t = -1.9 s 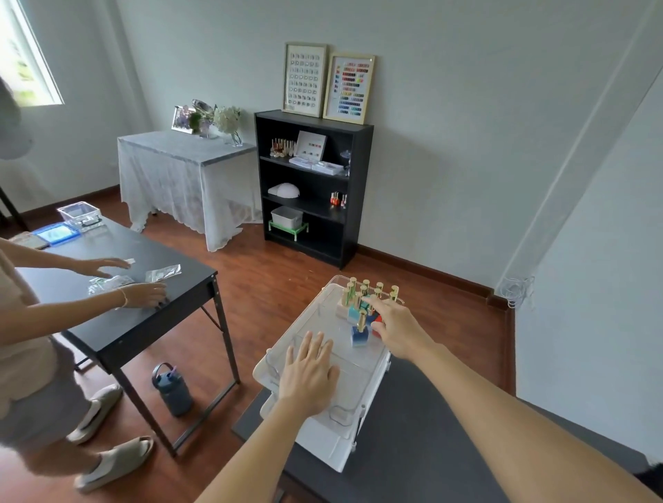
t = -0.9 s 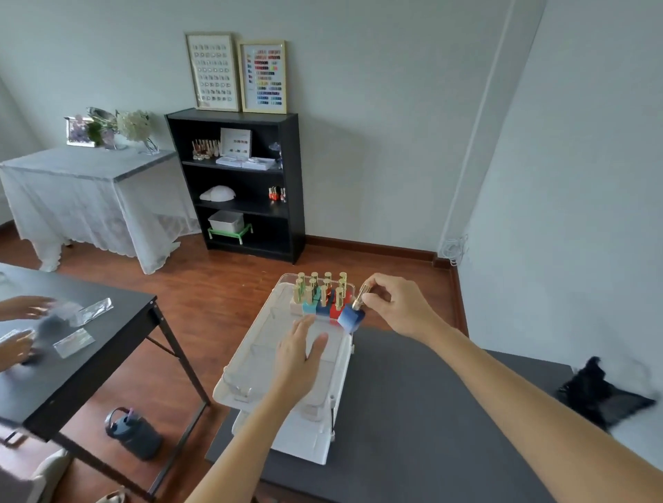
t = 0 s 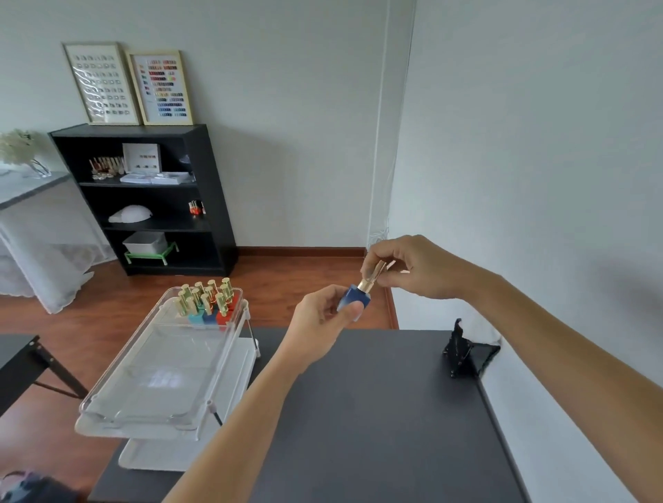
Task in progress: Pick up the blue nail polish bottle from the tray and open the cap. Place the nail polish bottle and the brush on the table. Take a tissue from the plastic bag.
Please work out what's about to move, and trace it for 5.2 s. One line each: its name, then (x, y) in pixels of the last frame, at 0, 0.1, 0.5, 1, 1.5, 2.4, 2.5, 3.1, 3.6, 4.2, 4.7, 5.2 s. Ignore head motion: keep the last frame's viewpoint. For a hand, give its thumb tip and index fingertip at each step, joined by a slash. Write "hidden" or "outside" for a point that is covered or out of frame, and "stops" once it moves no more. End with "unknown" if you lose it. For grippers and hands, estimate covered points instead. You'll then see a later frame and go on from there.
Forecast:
blue nail polish bottle: (353, 301) (353, 300) (341, 297) (340, 290) (343, 286) (337, 297) (332, 306) (317, 376) (312, 386) stops
gold nail polish cap with brush: (372, 277) (372, 277) (361, 275) (369, 259) (374, 249) (388, 267) (389, 282) (373, 367) (371, 376) stops
left hand: (362, 301)/(366, 297) (359, 302)/(362, 297) (350, 299)/(349, 295) (350, 293)/(349, 285) (349, 289)/(349, 282) (343, 300)/(339, 296) (339, 312)/(335, 307) (322, 383)/(318, 375) (319, 391)/(315, 382) (336, 338)/(326, 320) (452, 329)/(452, 314) (460, 331)/(465, 320)
right hand: (376, 281)/(365, 277) (360, 276)/(360, 270) (350, 273)/(363, 279) (361, 269)/(364, 267) (370, 258)/(369, 257) (385, 273)/(385, 273) (388, 290)/(381, 285) (374, 381)/(375, 381) (372, 392)/(373, 387) (433, 390)/(423, 370) (498, 339)/(494, 326) (493, 333)/(485, 321)

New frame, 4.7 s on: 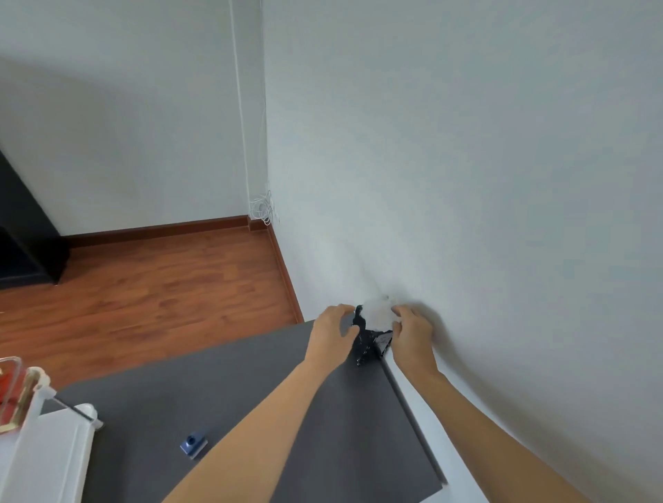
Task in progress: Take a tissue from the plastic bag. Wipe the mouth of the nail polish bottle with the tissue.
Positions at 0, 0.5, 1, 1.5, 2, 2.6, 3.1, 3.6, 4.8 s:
blue nail polish bottle: (194, 446) (194, 446) (194, 446) (194, 446) (194, 446) (194, 446) (194, 446) (194, 446) (213, 425)
small white tissue: hidden hidden hidden hidden (391, 291) (301, 347) (208, 407) (218, 417) (225, 402)
left hand: (355, 327)/(354, 308) (363, 323)/(366, 307) (366, 313)/(370, 308) (361, 313)/(367, 309) (353, 307)/(363, 299) (285, 348)/(284, 335) (192, 410)/(199, 407) (170, 459)/(161, 449) (225, 437)/(222, 431)
right hand: (401, 326)/(395, 311) (394, 318)/(385, 304) (389, 308)/(375, 295) (394, 308)/(384, 304) (406, 281)/(400, 283) (329, 331)/(312, 338) (213, 408)/(211, 403) (231, 416)/(231, 422) (239, 394)/(218, 396)

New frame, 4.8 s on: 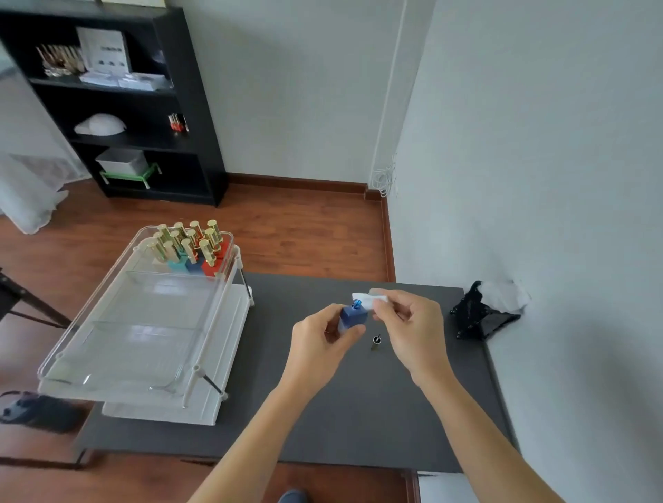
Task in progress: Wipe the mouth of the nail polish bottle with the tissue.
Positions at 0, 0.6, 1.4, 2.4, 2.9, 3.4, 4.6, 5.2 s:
blue nail polish bottle: (352, 316) (375, 301) (384, 287) (394, 283) (389, 274) (391, 279) (399, 277) (363, 320)
small white tissue: (369, 301) (383, 287) (396, 273) (412, 270) (408, 258) (411, 259) (418, 261) (397, 331)
left hand: (360, 328)/(359, 322) (385, 308)/(370, 327) (400, 298)/(388, 303) (414, 298)/(388, 304) (405, 283)/(397, 288) (407, 285)/(381, 297) (415, 288)/(394, 296) (368, 331)/(366, 328)
right hand: (379, 301)/(367, 294) (385, 286)/(383, 273) (401, 270)/(403, 262) (414, 260)/(415, 260) (411, 256)/(421, 259) (398, 259)/(416, 245) (413, 257)/(410, 254) (400, 336)/(393, 328)

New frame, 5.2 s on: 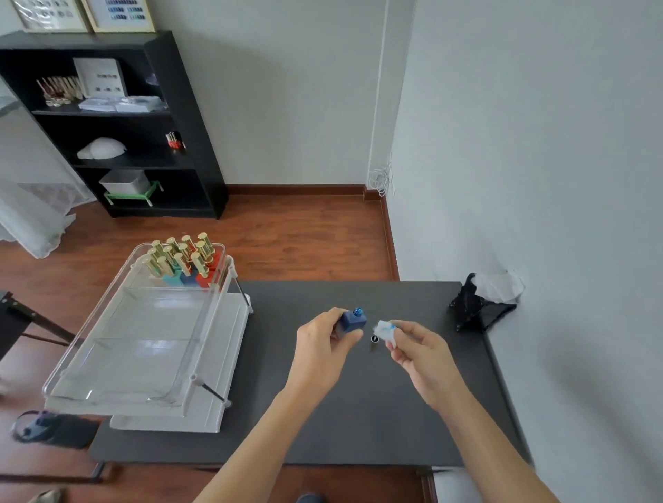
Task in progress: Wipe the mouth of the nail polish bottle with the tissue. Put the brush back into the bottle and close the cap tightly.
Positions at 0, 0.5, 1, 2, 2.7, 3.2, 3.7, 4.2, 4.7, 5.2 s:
blue nail polish bottle: (351, 322) (333, 347) (331, 339) (325, 237) (329, 241) (331, 240) (332, 247) (332, 246) (340, 245) (317, 248)
gold nail polish cap with brush: (374, 341) (374, 341) (374, 337) (398, 198) (377, 208) (358, 223) (358, 228) (359, 229) (367, 225) (339, 234)
small white tissue: (385, 331) (368, 376) stops
left hand: (357, 332)/(354, 330) (339, 357)/(338, 343) (337, 349)/(335, 336) (335, 244)/(328, 222) (339, 247)/(336, 224) (342, 245)/(337, 226) (342, 251)/(339, 235) (342, 251)/(341, 238) (349, 253)/(346, 243) (320, 254)/(316, 241)
right hand: (392, 335)/(384, 328) (388, 372)/(381, 368) (370, 350)/(369, 344) (399, 202)/(391, 196) (385, 210)/(370, 204) (359, 208)/(377, 225) (371, 222)/(368, 223) (376, 230)/(364, 219) (369, 223)/(364, 219) (345, 222)/(345, 232)

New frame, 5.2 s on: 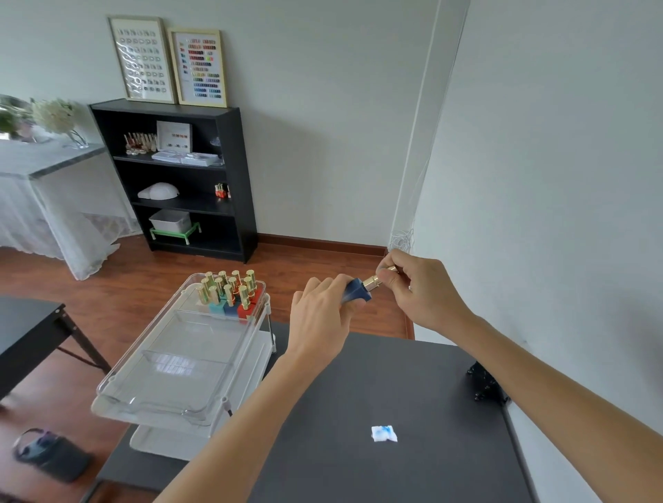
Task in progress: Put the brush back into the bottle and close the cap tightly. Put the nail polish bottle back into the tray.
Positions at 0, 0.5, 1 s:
blue nail polish bottle: (355, 290) (248, 319) (220, 326)
gold nail polish cap with brush: (379, 278) (267, 294) (222, 306)
left hand: (357, 296)/(354, 285) (255, 323)/(252, 310) (182, 370)/(184, 356)
right hand: (381, 271)/(380, 279) (262, 295)/(261, 295) (219, 311)/(228, 313)

